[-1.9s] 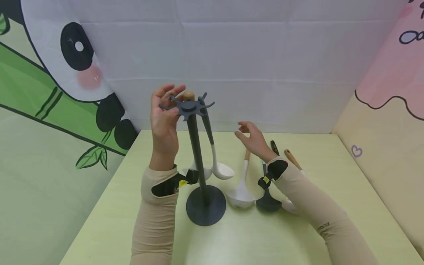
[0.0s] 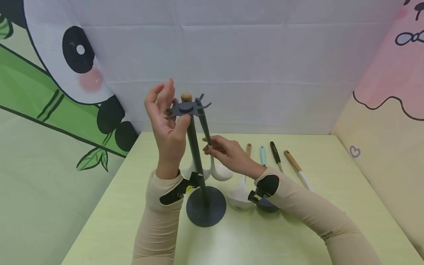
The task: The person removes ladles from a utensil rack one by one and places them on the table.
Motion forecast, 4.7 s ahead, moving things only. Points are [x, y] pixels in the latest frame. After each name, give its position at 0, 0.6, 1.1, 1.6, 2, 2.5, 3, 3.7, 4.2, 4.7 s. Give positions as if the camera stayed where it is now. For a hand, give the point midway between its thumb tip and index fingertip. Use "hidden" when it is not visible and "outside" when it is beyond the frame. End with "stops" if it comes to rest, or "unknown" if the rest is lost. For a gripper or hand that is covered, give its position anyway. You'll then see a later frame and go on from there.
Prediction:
dark gray utensil rack: [197, 159] [196, 159] [192, 159] [188, 160] [187, 160] [186, 160] [187, 160] [185, 161] [184, 162] [190, 158]
white ladle with gray handle: [210, 144] [211, 145] [210, 144] [210, 145] [212, 144] [216, 140] [222, 136] [231, 135] [236, 137] [241, 137]
left hand: [169, 102] [166, 101] [160, 102] [153, 101] [150, 102] [149, 102] [148, 101] [146, 102] [146, 103] [150, 99]
right hand: [200, 147] [201, 148] [201, 148] [201, 149] [203, 148] [208, 144] [213, 139] [222, 136] [227, 138] [231, 138]

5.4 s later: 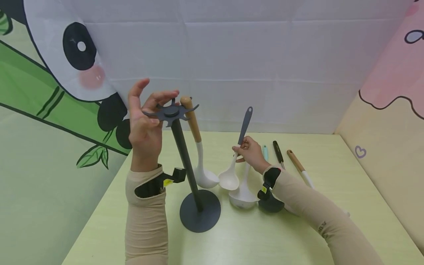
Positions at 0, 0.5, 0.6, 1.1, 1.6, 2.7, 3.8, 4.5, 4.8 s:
white ladle with gray handle: [239, 148] [238, 151] [238, 151] [235, 156] [236, 157] [237, 159] [229, 163] [227, 167] [226, 169]
right hand: [229, 146] [229, 150] [229, 150] [227, 153] [229, 154] [230, 156] [224, 163] [221, 171] [221, 173]

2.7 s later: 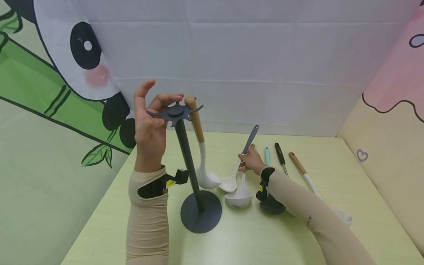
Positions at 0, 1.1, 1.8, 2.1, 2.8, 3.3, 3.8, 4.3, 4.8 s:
white ladle with gray handle: [242, 158] [234, 161] [232, 165] [231, 167] stops
left hand: [153, 102] [155, 104] [153, 102] [152, 102] [151, 102] [153, 105] [168, 127] [187, 134] [185, 133]
right hand: [234, 155] [227, 162] [225, 171] [224, 173] [223, 158] [212, 138] [201, 151] [197, 156] [201, 156]

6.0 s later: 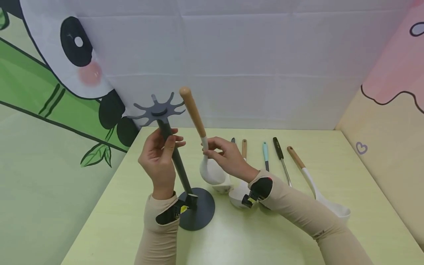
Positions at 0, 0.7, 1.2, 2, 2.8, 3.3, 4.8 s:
dark gray utensil rack: [178, 160] [174, 161] [174, 160] [175, 160] [176, 160] [173, 162] [165, 169]
white ladle with thick wooden handle: [204, 139] [218, 132] [224, 131] [227, 136] [223, 146] [220, 151] [215, 162]
left hand: [168, 130] [165, 131] [164, 130] [165, 131] [165, 132] [163, 133] [149, 141]
right hand: [197, 149] [210, 142] [215, 140] [218, 140] [215, 146] [213, 151] [207, 161]

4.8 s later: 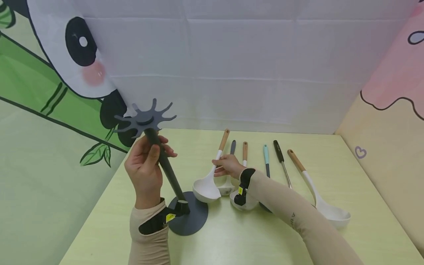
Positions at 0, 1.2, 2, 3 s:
dark gray utensil rack: [167, 168] [166, 171] [171, 167] [175, 164]
left hand: [154, 138] [153, 141] [158, 137] [163, 133]
right hand: [207, 162] [206, 167] [209, 171] [213, 164]

